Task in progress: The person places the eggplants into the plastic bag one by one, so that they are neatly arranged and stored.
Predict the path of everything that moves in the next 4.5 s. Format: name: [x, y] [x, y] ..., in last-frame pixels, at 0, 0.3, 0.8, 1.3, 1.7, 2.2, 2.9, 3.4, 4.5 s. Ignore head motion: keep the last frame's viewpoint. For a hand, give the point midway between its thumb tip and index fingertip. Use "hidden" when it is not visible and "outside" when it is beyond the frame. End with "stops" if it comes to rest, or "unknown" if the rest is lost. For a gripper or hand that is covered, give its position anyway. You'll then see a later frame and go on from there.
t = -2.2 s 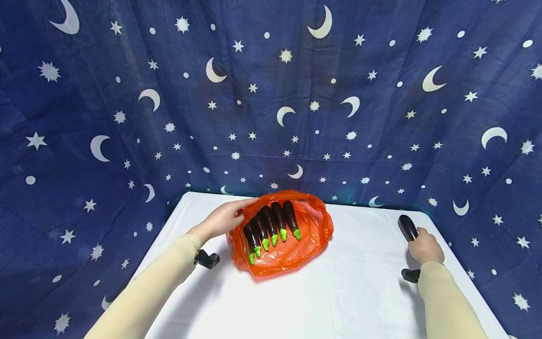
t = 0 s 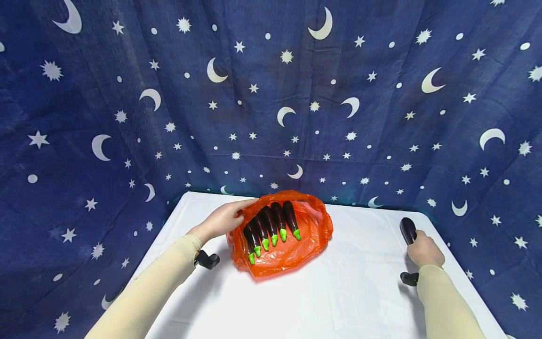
dark purple eggplant: [409, 232] [410, 232] [404, 223] [393, 217] [382, 212] [370, 208] [351, 207] [336, 210] [312, 217]
right hand: [422, 242] [423, 241] [416, 229] [400, 223] [390, 218] [377, 214] [358, 214] [345, 218] [319, 224]

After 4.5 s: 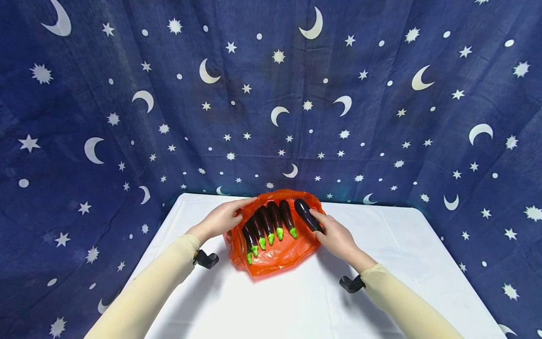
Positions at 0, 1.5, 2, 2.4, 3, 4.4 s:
dark purple eggplant: [307, 216] [297, 212] [296, 211] [296, 209] [295, 210] [296, 214]
right hand: [314, 222] [302, 219] [300, 217] [299, 215] [299, 216] [308, 213]

